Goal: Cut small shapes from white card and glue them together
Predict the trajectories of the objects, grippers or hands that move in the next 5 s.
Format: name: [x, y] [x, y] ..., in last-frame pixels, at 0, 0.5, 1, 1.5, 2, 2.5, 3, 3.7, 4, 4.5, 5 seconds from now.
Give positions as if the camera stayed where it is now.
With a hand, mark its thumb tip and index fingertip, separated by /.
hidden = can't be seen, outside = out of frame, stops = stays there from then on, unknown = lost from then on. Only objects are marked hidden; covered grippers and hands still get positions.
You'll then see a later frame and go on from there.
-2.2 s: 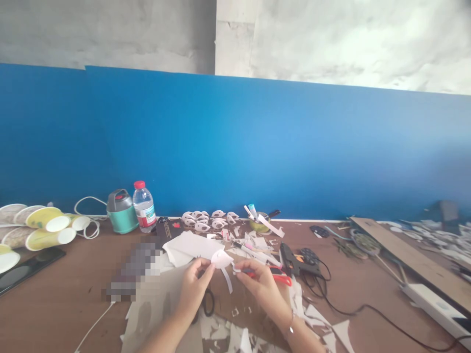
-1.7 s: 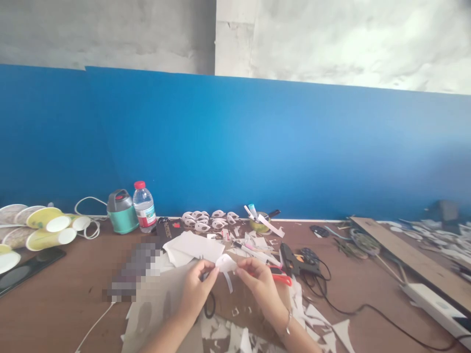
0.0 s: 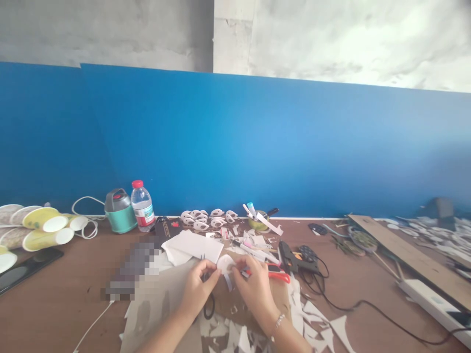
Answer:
white teardrop-shaped card piece: [225, 264] [224, 262] [226, 265] [226, 264] [223, 264] [231, 275] [230, 280] [230, 273] [228, 269] [226, 266] [220, 260]
black hot glue gun: [290, 258] [290, 258] [290, 258] [290, 258] [290, 258] [290, 258] [290, 258] [290, 258] [290, 258] [293, 249] [245, 272]
left hand: [222, 268]/[218, 276] [219, 265]/[215, 272] [220, 269]/[217, 275] [219, 268]/[216, 274] [216, 265]/[212, 262] [223, 274]/[227, 274] [219, 268]/[220, 269] [219, 267]/[220, 269] [218, 266]/[217, 272] [217, 263]/[217, 267] [213, 260]/[214, 262]
right hand: [237, 269]/[234, 267] [237, 266]/[238, 260] [230, 269]/[230, 274] [229, 268]/[228, 272] [230, 278]/[229, 256] [232, 280]/[227, 270] [243, 296]/[229, 271] [241, 285]/[230, 266] [282, 260]/[271, 245] [302, 259]/[295, 250] [253, 278]/[247, 274]

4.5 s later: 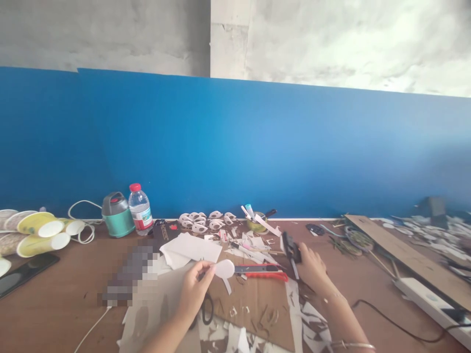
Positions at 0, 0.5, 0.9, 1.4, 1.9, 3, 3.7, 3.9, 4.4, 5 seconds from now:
white teardrop-shaped card piece: [224, 269] [218, 262] [219, 262] [219, 263] [219, 263] [219, 263] [220, 261] [218, 260] stops
black hot glue gun: [291, 250] [244, 274] [241, 275] [240, 275] [241, 275] [241, 276] [242, 276] [256, 266] [286, 258] [285, 258]
left hand: [215, 266]/[216, 269] [212, 262]/[213, 264] [212, 262]/[213, 265] [213, 262]/[213, 266] [213, 262]/[213, 266] [213, 263]/[214, 266] [212, 267]/[214, 268] [208, 264]/[209, 266] [207, 261]/[207, 262] [206, 261]/[208, 261]
right hand: [300, 259]/[294, 250] [252, 280]/[245, 276] [251, 286]/[243, 278] [251, 285]/[245, 280] [245, 280]/[245, 280] [245, 280]/[245, 281] [251, 281]/[245, 276] [267, 271]/[262, 268] [306, 270]/[289, 252] [248, 276]/[239, 278]

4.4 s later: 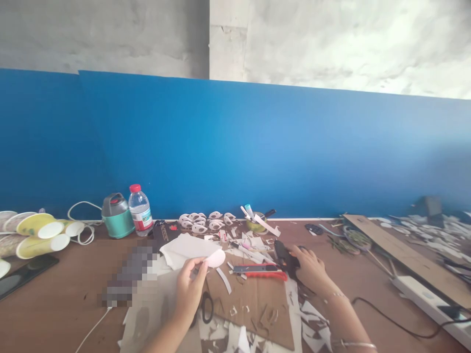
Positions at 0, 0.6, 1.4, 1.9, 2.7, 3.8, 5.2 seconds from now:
white teardrop-shaped card piece: [216, 258] [216, 258] [217, 259] [217, 259] [225, 267] stops
left hand: [207, 261]/[208, 262] [206, 261]/[208, 262] [207, 261]/[208, 261] [208, 261]/[209, 262] [217, 267]/[218, 270] stops
right hand: [306, 270]/[289, 252] [247, 276]/[239, 278] [226, 281]/[228, 286] [232, 275]/[229, 280] [236, 266]/[232, 267] [240, 263]/[237, 266] [238, 265]/[235, 270]

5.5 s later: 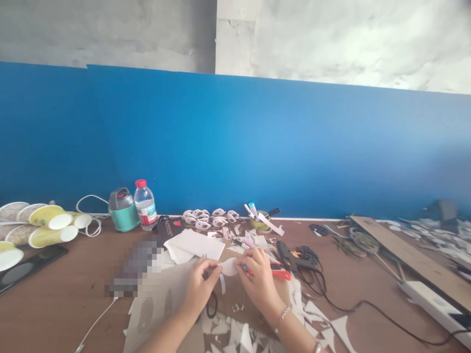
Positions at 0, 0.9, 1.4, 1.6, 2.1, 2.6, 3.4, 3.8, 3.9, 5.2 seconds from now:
right hand: [240, 263]/[237, 267] [241, 262]/[241, 263] [239, 262]/[241, 261] [240, 262]/[241, 263] [242, 265]/[240, 267] [241, 268]/[238, 267] [251, 259]/[245, 263] [253, 256]/[251, 267] [251, 258]/[249, 265] [256, 255]/[257, 271]

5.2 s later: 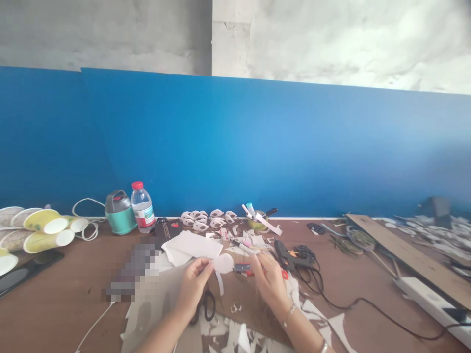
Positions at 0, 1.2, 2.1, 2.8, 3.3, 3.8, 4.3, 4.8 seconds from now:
white teardrop-shaped card piece: [224, 263] [222, 258] [218, 254] [217, 255] [221, 255] stops
black hot glue gun: [285, 256] hidden [245, 279] [258, 267] [239, 278] stops

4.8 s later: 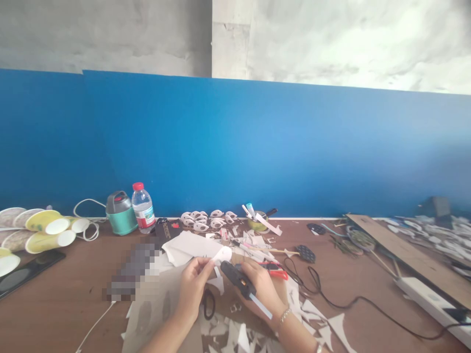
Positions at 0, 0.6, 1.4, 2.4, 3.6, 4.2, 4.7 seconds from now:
white teardrop-shaped card piece: [222, 255] [222, 255] [217, 254] [219, 255] [225, 259] [227, 262] [228, 263]
black hot glue gun: [238, 278] [239, 278] [272, 249] [285, 258] stops
right hand: [242, 282]/[241, 283] [244, 281]/[243, 282] [281, 258]/[276, 250] [260, 277]/[248, 274] [232, 266]/[233, 273] stops

